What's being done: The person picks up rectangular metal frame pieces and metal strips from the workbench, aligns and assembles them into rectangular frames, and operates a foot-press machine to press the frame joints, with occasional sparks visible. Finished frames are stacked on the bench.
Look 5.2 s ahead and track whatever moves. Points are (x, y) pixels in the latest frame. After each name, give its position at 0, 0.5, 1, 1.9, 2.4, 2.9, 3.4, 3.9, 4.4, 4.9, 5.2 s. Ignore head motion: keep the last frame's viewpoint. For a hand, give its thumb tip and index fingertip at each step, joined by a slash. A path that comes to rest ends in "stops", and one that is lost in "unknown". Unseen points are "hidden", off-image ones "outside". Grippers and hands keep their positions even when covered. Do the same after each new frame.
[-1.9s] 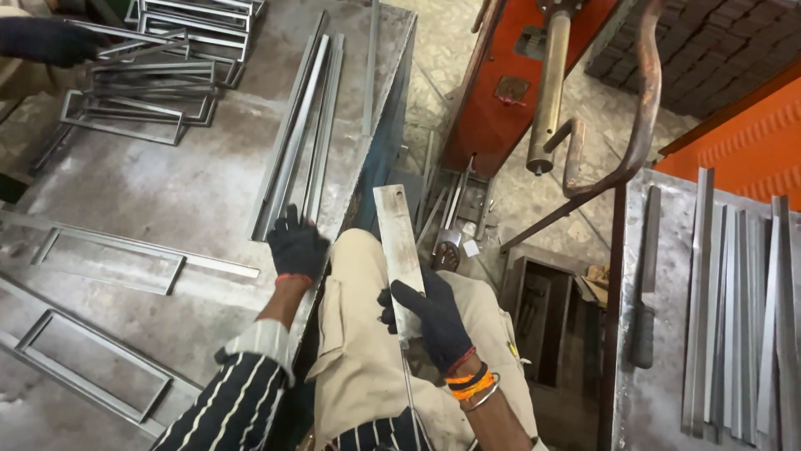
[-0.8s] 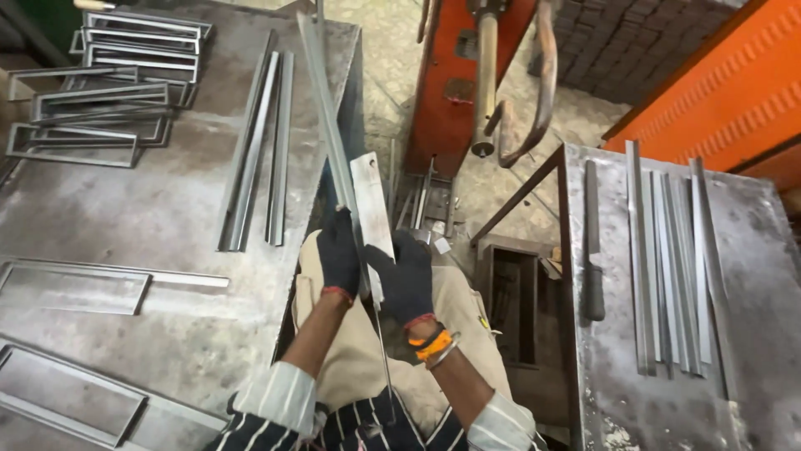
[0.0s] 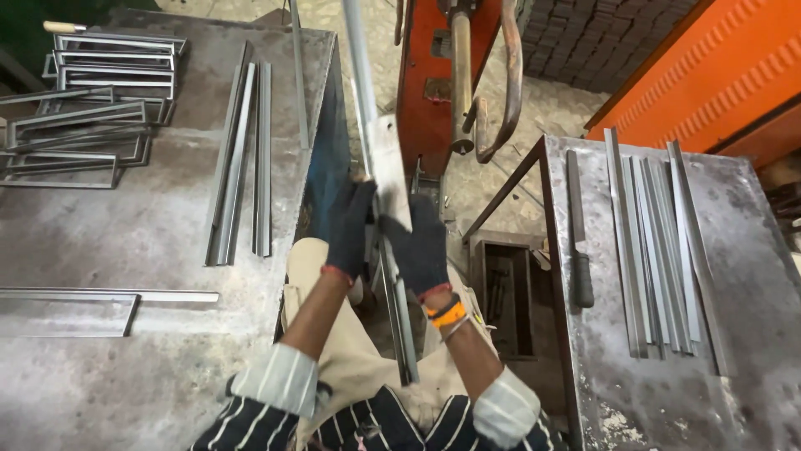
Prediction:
flat metal gauge plate with rod: (390, 185) (326, 219) (314, 242) (342, 228) (349, 216) (417, 212) (512, 219) (512, 211) hidden hidden hidden
long metal angle strip: (378, 188) (319, 235) (308, 259) (332, 248) (341, 230) (416, 231) (515, 259) (530, 216) (515, 192) (522, 136) (531, 123)
rectangular metal frame with attached strip: (65, 309) (65, 309) (66, 301) (151, 283) (297, 182) (382, 204) (513, 214) (526, 175) (517, 145) (524, 79) (524, 72)
left hand: (366, 188)/(376, 189) (299, 190)/(319, 200) (194, 284)/(137, 288) (160, 268)/(150, 258) (291, 180)/(278, 150) (362, 191)/(351, 153) (458, 196)/(452, 146) (455, 193)/(444, 141) (450, 169)/(452, 166) (461, 126)/(464, 124) (470, 120)/(472, 119)
right hand: (384, 215)/(392, 200) (360, 262)/(335, 283) (352, 263)/(333, 305) (374, 255)/(350, 295) (370, 260)/(346, 288) (426, 269)/(411, 289) (508, 287)/(472, 304) (502, 281)/(474, 303) (508, 227)/(476, 254) (516, 172)/(489, 188) (520, 158)/(498, 175)

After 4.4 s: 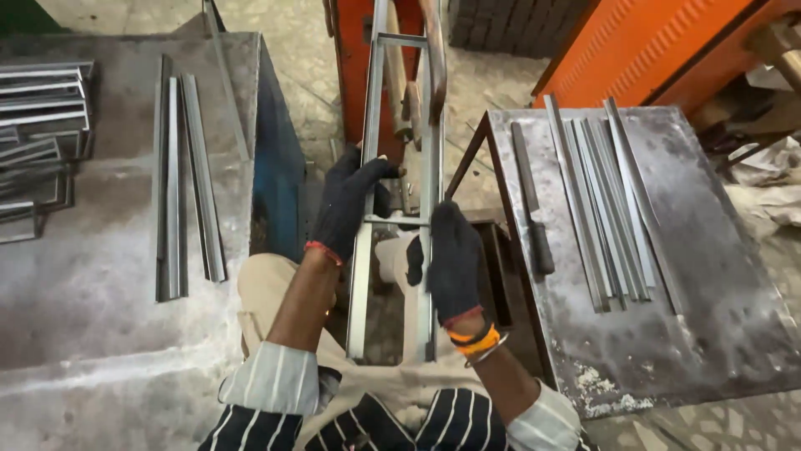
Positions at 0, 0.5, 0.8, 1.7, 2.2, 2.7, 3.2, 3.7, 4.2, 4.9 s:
flat metal gauge plate with rod: hidden hidden hidden hidden hidden (293, 247) (213, 376) (266, 228) (304, 239) (300, 227)
long metal angle strip: (431, 175) (435, 113) (445, 97) (426, 291) (417, 325) (123, 416) outside outside outside hidden
rectangular metal frame with attached strip: (393, 132) (405, 41) (413, 37) (383, 311) (366, 327) (34, 435) outside outside outside hidden
long metal angle strip: (204, 178) (204, 178) (204, 178) (204, 178) (204, 178) (204, 178) (204, 178) (204, 178) (209, 194) (255, 168)
left hand: (383, 159)/(387, 155) (389, 113)/(393, 110) (399, 105)/(401, 104) (370, 231)/(374, 210) (368, 258)/(374, 245) (242, 261)/(239, 254) (42, 448)/outside (211, 274)/(202, 275) (227, 298)/(220, 299) (264, 213)/(282, 216)
right hand: (447, 208)/(422, 241) (448, 152)/(427, 172) (452, 136)/(435, 156) (427, 302)/(428, 272) (428, 325)/(414, 309) (310, 293)/(324, 292) (257, 376)/(251, 374) (286, 279)/(274, 264) (316, 276)/(307, 271) (310, 257)/(319, 256)

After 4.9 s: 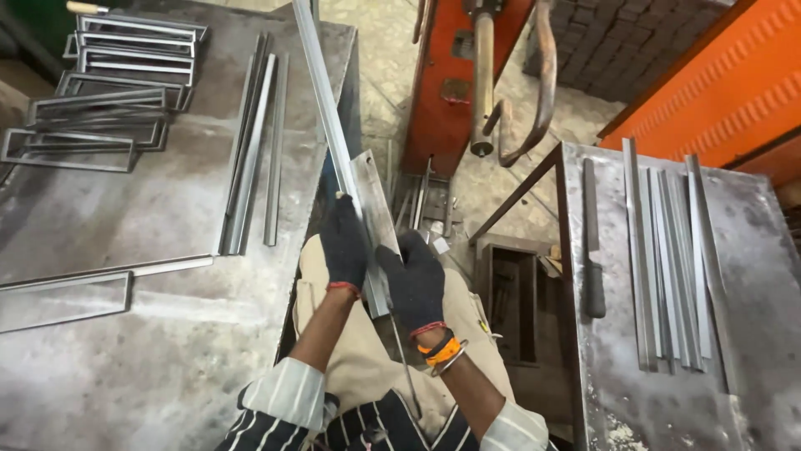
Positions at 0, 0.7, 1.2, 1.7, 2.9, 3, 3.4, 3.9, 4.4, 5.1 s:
flat metal gauge plate with rod: (377, 219) (409, 162) (358, 199) (312, 251) (365, 239) (369, 236) (375, 225) (412, 216) (499, 238) (529, 222)
long metal angle strip: (340, 157) (394, 167) (350, 209) (315, 270) (363, 265) (366, 263) (367, 248) (404, 232) (486, 257) (515, 232)
rectangular metal frame with attached strip: (63, 296) (63, 296) (63, 296) (63, 296) (127, 308) (148, 265) (306, 194) (373, 210) (467, 237) (514, 196)
left hand: (344, 199)/(357, 206) (395, 250)/(400, 246) (339, 189)/(353, 185) (283, 216)/(304, 222) (150, 282)/(144, 271) (149, 240)/(138, 230) (277, 145)/(272, 126) (345, 151)/(352, 154) (438, 234)/(437, 203) (473, 208)/(465, 155)
right hand: (381, 250)/(388, 251) (403, 209)/(419, 197) (369, 243)/(380, 224) (346, 287)/(325, 318) (392, 272)/(374, 307) (394, 270)/(374, 308) (400, 278)/(373, 314) (424, 275)/(400, 300) (493, 322)/(467, 324) (522, 289)/(471, 308)

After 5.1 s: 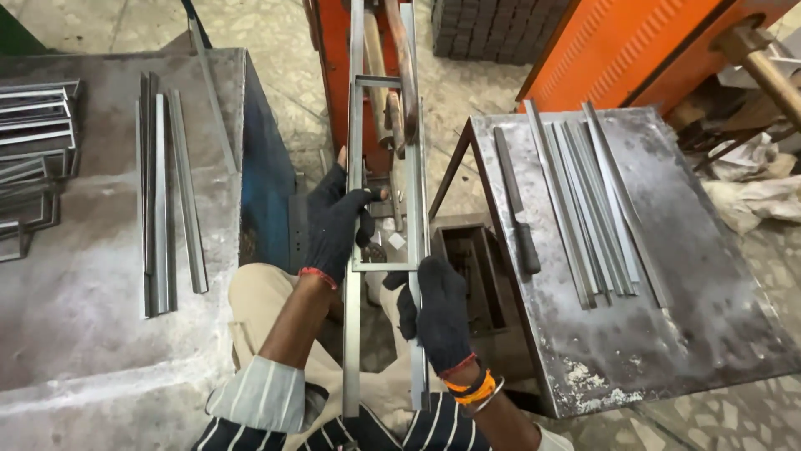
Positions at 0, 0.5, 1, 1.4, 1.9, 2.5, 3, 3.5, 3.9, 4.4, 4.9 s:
flat metal gauge plate with rod: (424, 194) hidden hidden hidden hidden hidden (380, 227) (255, 345) (228, 338) (286, 253) (306, 268)
long metal angle strip: (416, 207) (417, 181) (418, 155) (410, 117) (416, 176) (412, 248) (368, 248) (179, 328) (19, 448) outside hidden
rectangular metal frame with attached strip: (378, 173) (375, 130) (377, 103) (369, 64) (374, 140) (372, 233) (306, 250) (49, 369) outside outside hidden
left hand: (371, 194)/(354, 145) (368, 162)/(363, 137) (370, 149)/(374, 147) (370, 109)/(370, 104) (373, 173)/(370, 145) (360, 254)/(366, 253) (318, 254)/(310, 222) (155, 337)/(141, 348) outside (199, 280)/(181, 277) (195, 273)/(191, 277)
right hand: (431, 259)/(393, 289) (432, 227)/(394, 254) (432, 188)/(402, 222) (427, 137)/(413, 166) (433, 223)/(416, 232) (426, 324)/(421, 293) (367, 276)/(360, 280) (280, 356)/(306, 355) (261, 352)/(267, 366) (285, 274)/(279, 267) (308, 288)/(306, 281)

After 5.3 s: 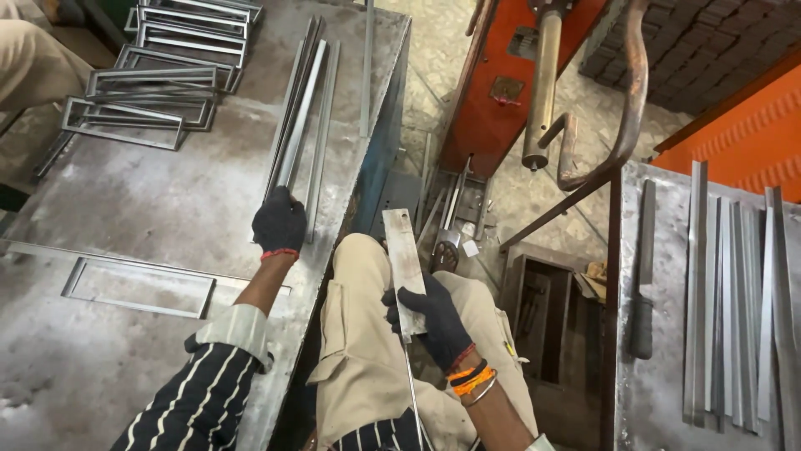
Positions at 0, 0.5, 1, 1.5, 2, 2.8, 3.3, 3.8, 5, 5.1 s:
flat metal gauge plate with rod: (405, 269) (399, 275) (396, 273) (394, 249) (437, 172) (347, 240) (336, 261) (371, 252) (442, 232) (463, 239)
long metal angle strip: (323, 140) (314, 138) (319, 208) (370, 169) (421, 180) (343, 260) (340, 283) (371, 279) (431, 249) (449, 256)
rectangular metal frame with attached strip: (139, 284) (139, 284) (139, 284) (139, 284) (139, 284) (139, 284) (136, 283) (201, 306) (398, 223) (419, 223)
left hand: (298, 203)/(291, 202) (303, 225)/(302, 224) (314, 268)/(327, 258) (368, 219)/(377, 225) (408, 258)/(418, 272) (324, 205)/(345, 218) (249, 267)/(209, 263) (213, 289)/(217, 281) (387, 186)/(384, 167) (406, 196)/(403, 171)
right hand: (401, 291)/(397, 284) (395, 294)/(393, 284) (395, 295)/(391, 286) (392, 271)/(398, 265) (430, 215)/(447, 202) (369, 296)/(350, 294) (375, 294)/(345, 334) (404, 286)/(369, 321) (460, 305)/(446, 309) (471, 308)/(454, 322)

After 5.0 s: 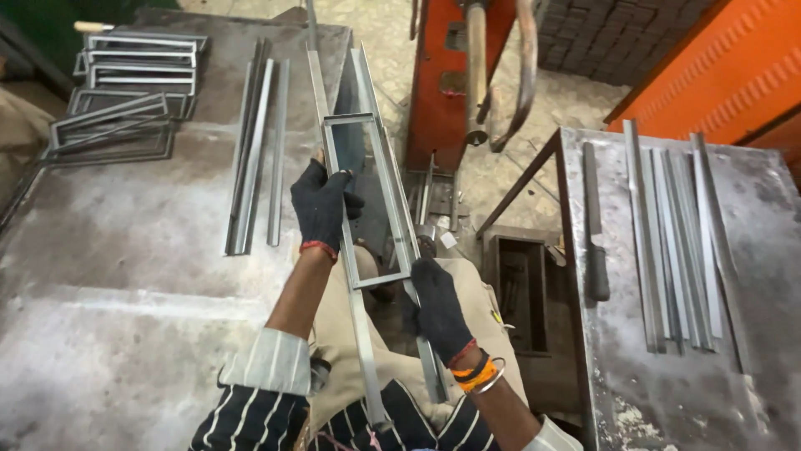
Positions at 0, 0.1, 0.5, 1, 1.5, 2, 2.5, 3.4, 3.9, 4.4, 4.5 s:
flat metal gauge plate with rod: (400, 200) (420, 205) (510, 210) (525, 196) hidden hidden hidden hidden hidden hidden hidden
long metal angle strip: (397, 223) (415, 226) (496, 228) (512, 207) (511, 205) (510, 181) (518, 165) (514, 113) (492, 244) (486, 235) (454, 233)
rectangular metal frame with attached strip: (360, 200) (384, 197) (500, 189) (530, 162) (512, 146) (508, 129) (524, 113) (501, 69) (468, 236) (446, 248) (401, 243)
left hand: (345, 169)/(342, 154) (362, 173)/(358, 154) (450, 194)/(434, 147) (470, 180)/(458, 134) (465, 186)/(455, 135) (466, 161)/(450, 114) (484, 162)/(474, 154) (475, 109)/(474, 97) (444, 241)/(444, 212) (432, 233)/(434, 206) (400, 231)/(400, 202)
right hand: (425, 263)/(416, 272) (437, 265)/(425, 282) (504, 280)/(482, 294) (521, 255)/(496, 281) (514, 265)/(491, 288) (517, 229)/(494, 254) (529, 203)/(502, 231) (536, 139)/(509, 167) (487, 298)/(465, 296) (478, 292)/(458, 280) (453, 276)/(439, 264)

